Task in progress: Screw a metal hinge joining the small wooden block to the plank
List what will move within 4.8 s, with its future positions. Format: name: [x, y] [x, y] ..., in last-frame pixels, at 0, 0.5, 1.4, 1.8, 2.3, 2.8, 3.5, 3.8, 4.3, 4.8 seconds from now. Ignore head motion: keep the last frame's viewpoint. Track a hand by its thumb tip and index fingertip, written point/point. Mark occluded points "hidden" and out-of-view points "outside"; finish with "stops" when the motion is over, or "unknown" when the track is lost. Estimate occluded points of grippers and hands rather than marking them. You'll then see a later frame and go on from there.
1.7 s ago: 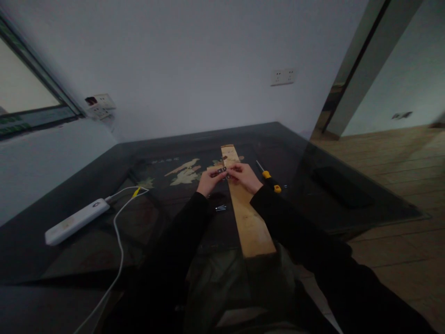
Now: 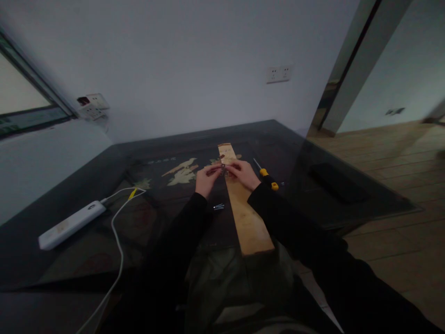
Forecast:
small metal hinge: [224, 168] [226, 171] [223, 175] [222, 175] [225, 179] [225, 179] [224, 179] [224, 179] hidden hidden
left hand: [223, 171]/[223, 166] [227, 171]/[227, 168] [224, 173]/[221, 173] [224, 174]/[220, 175] [229, 178]/[225, 179] [229, 178]/[225, 177] [226, 180]/[223, 176] stops
right hand: [224, 167]/[227, 172] [225, 166]/[230, 171] [224, 170]/[228, 176] [233, 165]/[233, 168] [232, 170]/[231, 172] [229, 177]/[229, 177] [223, 182]/[223, 182] [222, 201]/[220, 203] [220, 199]/[218, 201] [221, 188]/[221, 186]

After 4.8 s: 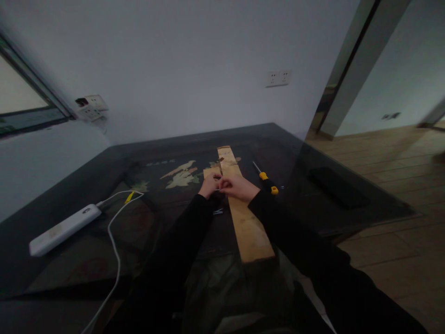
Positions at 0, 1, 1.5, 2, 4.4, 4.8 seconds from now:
small metal screw: [220, 187] [227, 170] [225, 176] [224, 178] hidden hidden
right hand: [221, 192]/[221, 191] [227, 170]/[225, 168] [227, 175]/[224, 174] [225, 177]/[222, 177] [237, 172]/[233, 169] [237, 173]/[235, 171]

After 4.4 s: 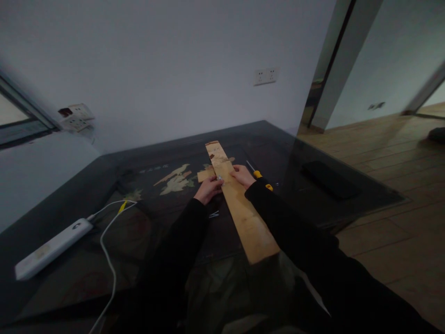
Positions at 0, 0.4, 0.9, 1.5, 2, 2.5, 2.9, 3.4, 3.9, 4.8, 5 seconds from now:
yellow and black screwdriver: [259, 176] [259, 176] [259, 176] [259, 176] [259, 176] [260, 177] [255, 162] [245, 150] [246, 154] [229, 149] [223, 150]
right hand: [230, 173]/[226, 171] [230, 174]/[228, 172] [222, 177]/[220, 176] [221, 179]/[221, 178] [223, 177]/[221, 174] [257, 186]/[257, 169] [257, 170]/[255, 157] [251, 141]/[255, 139] [251, 142]/[256, 138] [226, 140]/[224, 123] [220, 144]/[213, 133]

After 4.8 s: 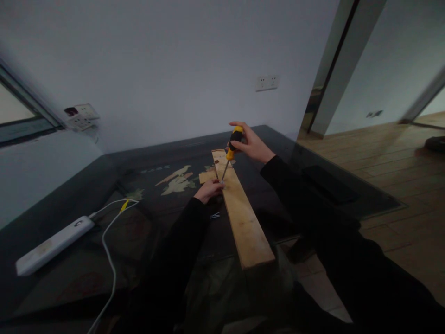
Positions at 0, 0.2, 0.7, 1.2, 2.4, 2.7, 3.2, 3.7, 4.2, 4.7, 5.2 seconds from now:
right hand: [230, 143]/[228, 127] [224, 146]/[218, 135] [214, 145]/[219, 139] [212, 138]/[222, 132] [220, 145]/[219, 138] [214, 133]/[222, 133] [217, 135]/[224, 135] [220, 137]/[223, 135] [221, 140]/[221, 138] stops

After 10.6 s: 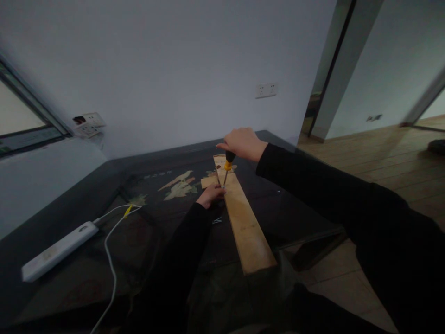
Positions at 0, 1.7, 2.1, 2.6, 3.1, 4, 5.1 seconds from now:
right hand: [218, 147]/[229, 146] [225, 149]/[222, 149] [220, 146]/[228, 144] [228, 154]/[223, 149] unknown

